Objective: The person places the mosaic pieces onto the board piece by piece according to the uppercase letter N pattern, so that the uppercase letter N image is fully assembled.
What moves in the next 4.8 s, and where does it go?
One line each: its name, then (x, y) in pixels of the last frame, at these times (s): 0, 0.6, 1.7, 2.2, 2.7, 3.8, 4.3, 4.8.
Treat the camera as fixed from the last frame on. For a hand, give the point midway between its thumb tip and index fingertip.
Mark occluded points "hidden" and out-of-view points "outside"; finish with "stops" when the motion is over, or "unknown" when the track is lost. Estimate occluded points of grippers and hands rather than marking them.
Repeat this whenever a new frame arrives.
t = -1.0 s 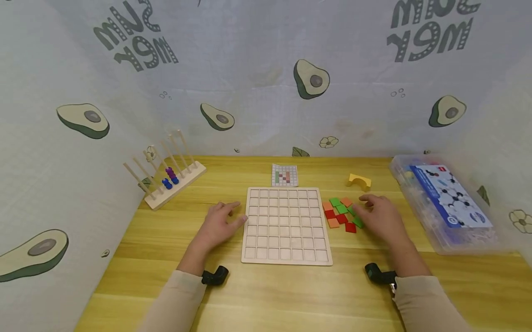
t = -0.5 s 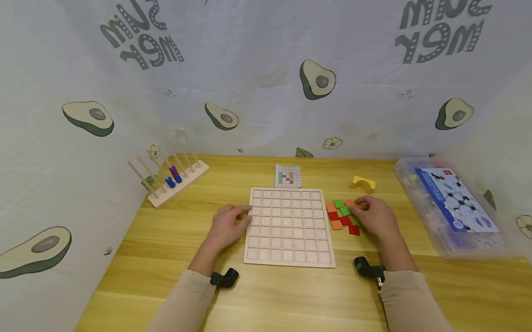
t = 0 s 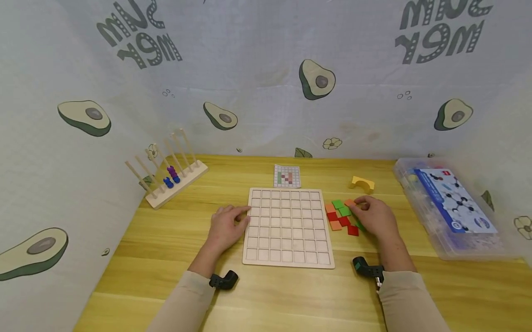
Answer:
orange square tile: (350, 203) (351, 203) (347, 202) (328, 204) (311, 210) (296, 212) stops
right hand: (364, 206) (365, 206) (360, 205) (342, 207) (324, 212) (309, 213) stops

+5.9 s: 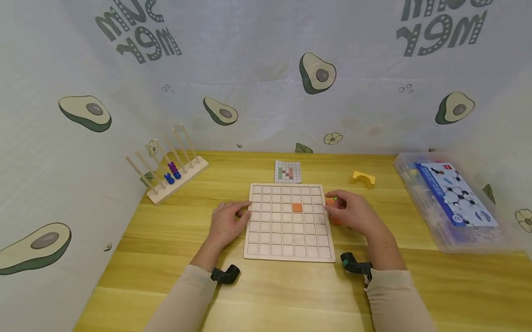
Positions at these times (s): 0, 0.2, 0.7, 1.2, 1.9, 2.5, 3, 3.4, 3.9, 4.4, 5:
orange square tile: (336, 221) (336, 221) (336, 221) (336, 220) (336, 221) (337, 222) (336, 219) (331, 216) (321, 218) (308, 218) (300, 215)
right hand: (336, 204) (343, 208) (350, 218) (350, 221) (349, 223) (349, 225) (349, 223) (344, 221) (335, 222) (322, 221) (313, 218)

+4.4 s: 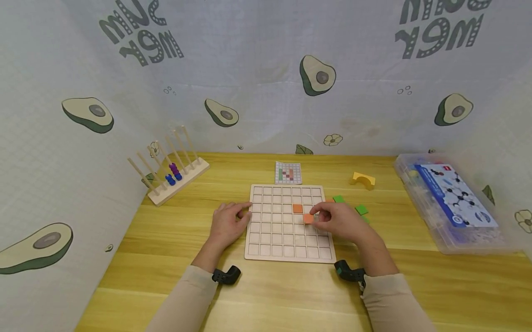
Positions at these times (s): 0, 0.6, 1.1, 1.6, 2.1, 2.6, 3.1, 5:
right hand: (322, 222) (314, 219) (313, 220) (312, 220) (312, 221) (312, 220) (326, 212) (343, 205)

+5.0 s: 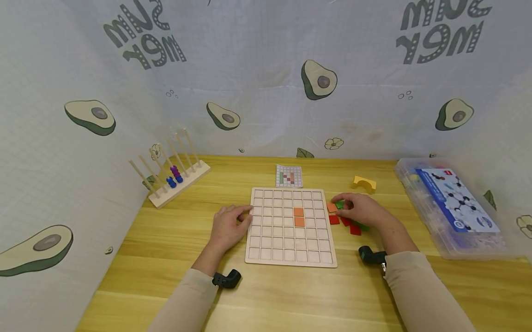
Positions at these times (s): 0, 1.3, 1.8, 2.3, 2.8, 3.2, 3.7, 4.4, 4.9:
orange square tile: (332, 207) (332, 208) (328, 212) (318, 225) (307, 227) (302, 230) stops
right hand: (344, 209) (344, 211) (339, 216) (331, 230) (319, 232) (314, 234) (313, 236) (314, 234) (325, 227)

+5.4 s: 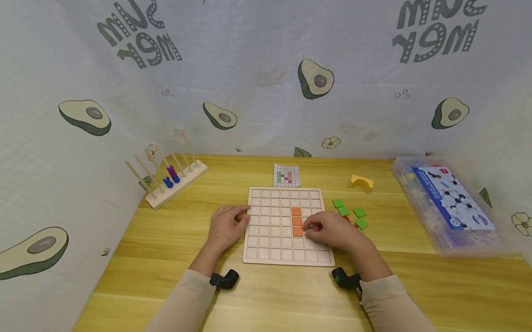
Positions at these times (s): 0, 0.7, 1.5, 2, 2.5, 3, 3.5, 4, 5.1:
red square tile: (331, 220) (331, 220) (332, 219) (332, 219) (330, 217) (319, 223) (307, 236) (299, 242) (299, 243)
right hand: (315, 235) (341, 219) (345, 222) (346, 221) (344, 220) (333, 228) (322, 241) (314, 247) (325, 237)

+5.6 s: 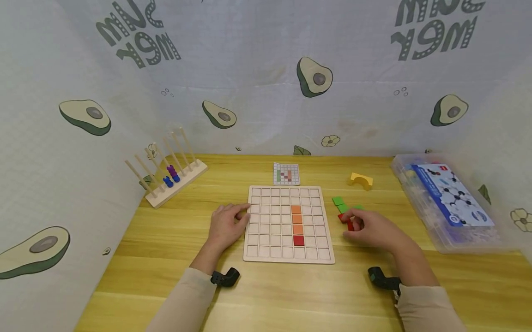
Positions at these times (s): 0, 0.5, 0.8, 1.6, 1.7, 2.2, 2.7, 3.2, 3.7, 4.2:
red square tile: (351, 226) (353, 226) (353, 227) (350, 226) (347, 225) (327, 226) (307, 232) (292, 229) (286, 228) (286, 228)
right hand: (353, 231) (364, 229) (365, 230) (362, 230) (359, 230) (338, 232) (320, 236) (304, 234) (298, 233) (300, 232)

